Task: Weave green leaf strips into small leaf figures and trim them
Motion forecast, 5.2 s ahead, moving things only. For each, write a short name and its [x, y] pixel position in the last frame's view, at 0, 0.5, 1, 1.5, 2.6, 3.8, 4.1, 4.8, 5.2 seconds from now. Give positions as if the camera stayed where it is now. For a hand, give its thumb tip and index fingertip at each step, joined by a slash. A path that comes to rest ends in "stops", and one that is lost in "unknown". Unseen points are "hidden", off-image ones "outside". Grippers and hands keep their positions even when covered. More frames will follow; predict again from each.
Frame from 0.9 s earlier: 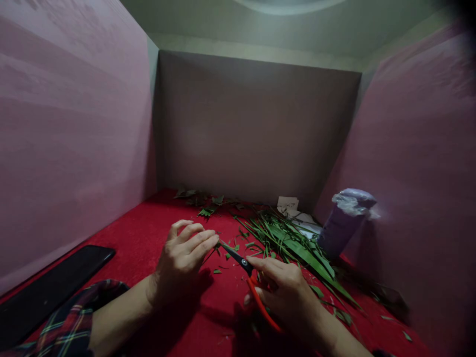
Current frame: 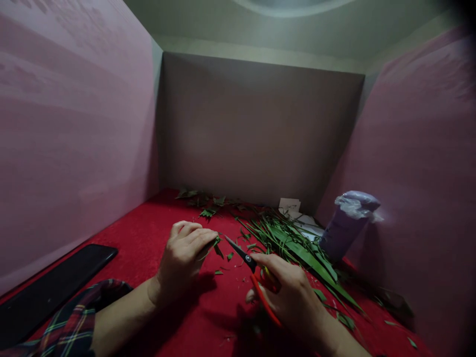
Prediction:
scissors with red and yellow handles: [251, 263] [250, 265] [248, 267] [246, 270] [245, 276] [245, 278] [245, 278] [246, 279] [253, 269]
left hand: [213, 242]/[220, 239] [210, 242]/[218, 234] [215, 244]/[221, 237] [212, 245]/[221, 238] [211, 248]/[220, 237] [214, 251]/[220, 237] [213, 252]/[219, 238] [214, 254]/[220, 238] [210, 243]/[217, 236]
right hand: [258, 283]/[249, 259] [260, 274]/[252, 255] [256, 277]/[250, 256] [255, 280]/[249, 258] [254, 289]/[249, 266] [252, 294]/[249, 269] [255, 295]/[250, 270] [255, 295]/[250, 271] [251, 290]/[256, 262]

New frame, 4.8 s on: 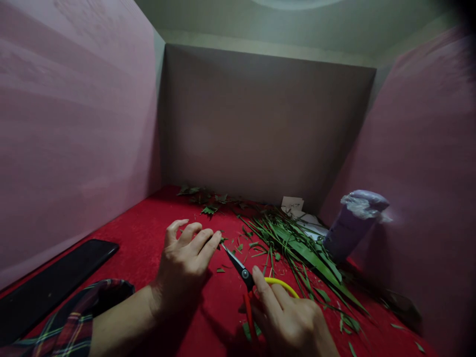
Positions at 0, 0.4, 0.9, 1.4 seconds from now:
scissors with red and yellow handles: [248, 278] [256, 268] [264, 250] [255, 261]
woven green leaf figure: [221, 242] [213, 241] [214, 241] [227, 270]
left hand: [216, 252]/[222, 235] [211, 240]/[219, 233] [215, 234]/[215, 227] [231, 264]/[231, 256]
right hand: [258, 295]/[253, 269] [254, 290]/[259, 261] [269, 263]/[268, 247] [264, 266]/[261, 266]

